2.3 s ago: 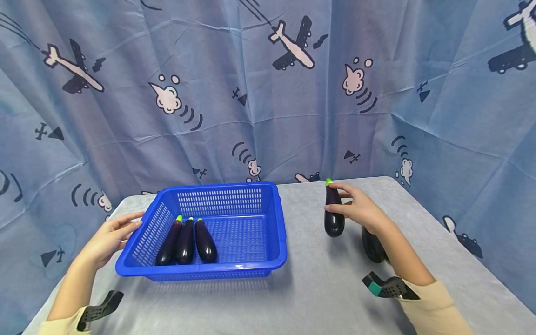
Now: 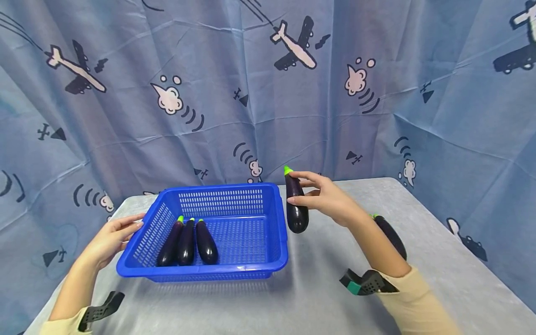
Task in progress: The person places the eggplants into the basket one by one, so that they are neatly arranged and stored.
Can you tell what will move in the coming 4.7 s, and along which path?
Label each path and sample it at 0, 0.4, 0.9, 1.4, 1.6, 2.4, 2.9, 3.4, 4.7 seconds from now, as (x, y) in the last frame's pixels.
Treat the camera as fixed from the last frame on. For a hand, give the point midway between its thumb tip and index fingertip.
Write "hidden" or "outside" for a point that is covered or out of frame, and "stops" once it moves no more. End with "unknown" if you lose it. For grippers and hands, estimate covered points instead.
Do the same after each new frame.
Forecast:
dark purple eggplant: (296, 203) (285, 203) (272, 205) (262, 208) (257, 210) (243, 212) (236, 215) (231, 214) (220, 227)
right hand: (299, 187) (289, 186) (275, 188) (263, 191) (260, 192) (245, 196) (238, 200) (234, 200) (224, 216)

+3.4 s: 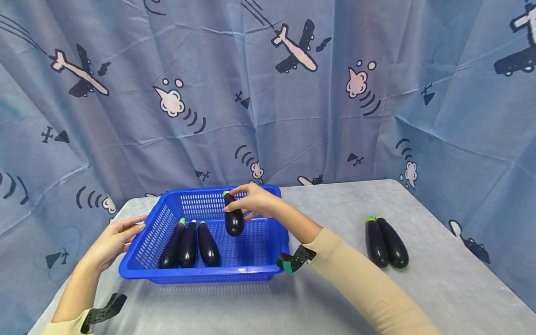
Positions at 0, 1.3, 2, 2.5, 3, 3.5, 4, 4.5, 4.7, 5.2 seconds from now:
dark purple eggplant: (233, 216) (222, 229) (220, 240) (221, 244) stops
right hand: (236, 202) (225, 218) (224, 230) (225, 234) (225, 233) (227, 226) (228, 215) (229, 202) (234, 197) (242, 192)

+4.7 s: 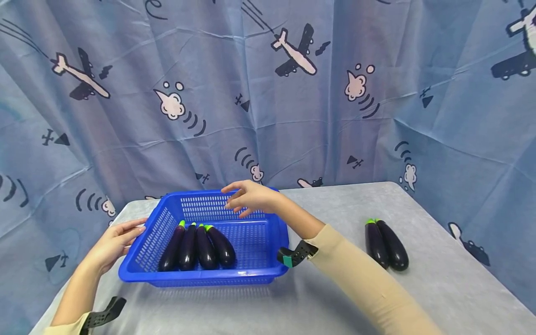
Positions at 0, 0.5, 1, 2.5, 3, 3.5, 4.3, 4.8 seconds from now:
right hand: (234, 199) (242, 194) (255, 190) (308, 191) (332, 192) (357, 194) (376, 205) (374, 212)

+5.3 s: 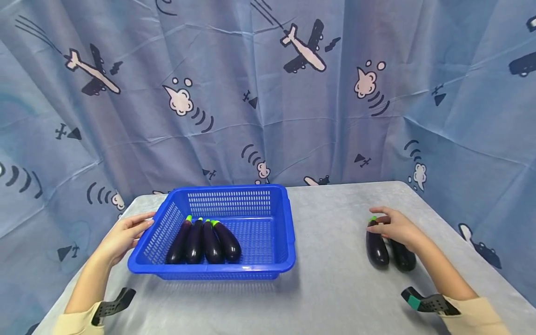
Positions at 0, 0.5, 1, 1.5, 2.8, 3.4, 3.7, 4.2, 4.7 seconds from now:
dark purple eggplant: (377, 245) (371, 242) (369, 241) (368, 240) (358, 228) (356, 226) (353, 223) (344, 218) (325, 207)
right hand: (378, 218) (373, 222) (372, 225) (370, 225) (365, 212) (362, 208) (359, 206) (349, 201) (330, 190)

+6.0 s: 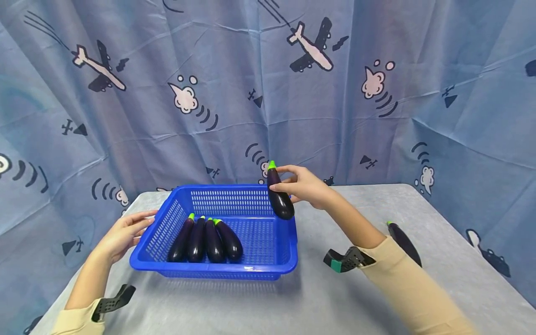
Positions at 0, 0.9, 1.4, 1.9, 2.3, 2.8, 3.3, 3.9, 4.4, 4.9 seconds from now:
dark purple eggplant: (279, 194) (251, 203) (247, 212) (243, 222) (241, 225) (244, 231) (247, 238) (248, 242) stops
right hand: (282, 178) (256, 189) (250, 200) (246, 210) (245, 215) (246, 221) (249, 226) (251, 229) (253, 227) (258, 222)

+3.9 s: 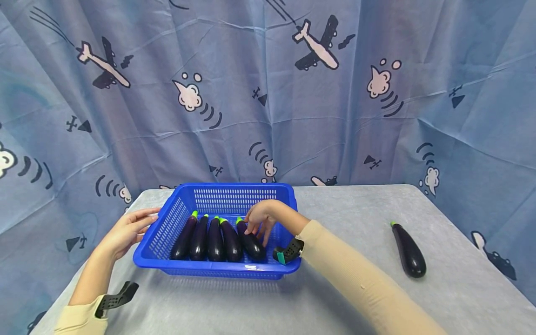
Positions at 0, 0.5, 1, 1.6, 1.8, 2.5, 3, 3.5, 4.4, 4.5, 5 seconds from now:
right hand: (254, 228) (257, 226) (261, 221) (261, 217) (261, 216) (263, 209) (274, 205) (294, 204) (340, 198) (346, 198) (371, 196)

